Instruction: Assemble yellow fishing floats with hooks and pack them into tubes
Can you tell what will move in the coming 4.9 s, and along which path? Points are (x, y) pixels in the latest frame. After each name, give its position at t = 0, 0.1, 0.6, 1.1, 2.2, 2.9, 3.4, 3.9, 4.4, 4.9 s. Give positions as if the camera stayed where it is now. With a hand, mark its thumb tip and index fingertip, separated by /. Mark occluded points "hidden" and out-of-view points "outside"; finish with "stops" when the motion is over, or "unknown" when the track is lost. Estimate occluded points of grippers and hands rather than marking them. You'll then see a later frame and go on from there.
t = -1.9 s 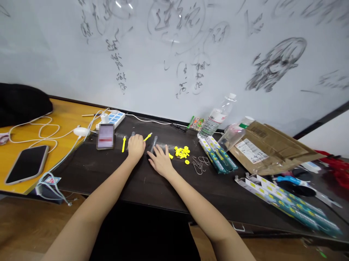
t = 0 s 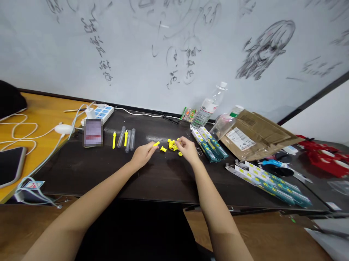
yellow float stem: (155, 145) (159, 149) (163, 154) (163, 152) (158, 145) (156, 152) (159, 153) stops
small yellow disc: (181, 154) (181, 154) (169, 152) (171, 148) hidden hidden hidden hidden hidden hidden
left hand: (156, 147)/(158, 149) (157, 150)/(158, 150) (161, 156)/(163, 156) (161, 156)/(160, 156) (157, 149)/(157, 150) (159, 153)/(161, 152) (160, 155)/(162, 155) stops
right hand: (175, 143)/(178, 146) (180, 150)/(184, 150) (170, 155)/(169, 151) (170, 152)/(172, 149) (193, 139)/(191, 141) (190, 151)/(189, 153) (189, 153)/(187, 149) (191, 151)/(186, 149) (191, 152)/(188, 149) (193, 149)/(190, 146)

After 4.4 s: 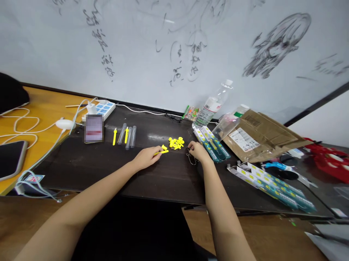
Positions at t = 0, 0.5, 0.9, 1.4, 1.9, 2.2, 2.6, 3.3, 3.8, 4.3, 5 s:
right hand: (192, 151)/(189, 149) (194, 148)/(191, 145) (192, 149)/(190, 151) (187, 147)/(186, 146) (164, 149)/(167, 148) (161, 151)/(163, 151) (164, 148)/(165, 151) (164, 148)/(165, 151) (160, 151)/(161, 155) stops

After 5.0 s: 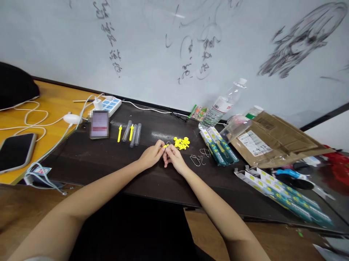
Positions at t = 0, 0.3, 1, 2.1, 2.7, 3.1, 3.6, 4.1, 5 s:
yellow float stem: (165, 146) (166, 147) (165, 147) (165, 147) (164, 148) (164, 148) (163, 153) (165, 150) (166, 150)
thin wire hook loop: hidden hidden (170, 143) hidden hidden hidden (166, 156) (165, 153) hidden
left hand: (164, 149)/(165, 148) (164, 148)/(164, 150) (165, 148)/(165, 150) (165, 149)/(164, 151) (166, 150)/(163, 154) (167, 151)/(164, 155) (166, 155)/(165, 159) (164, 151)/(164, 156) (166, 154)/(163, 159)

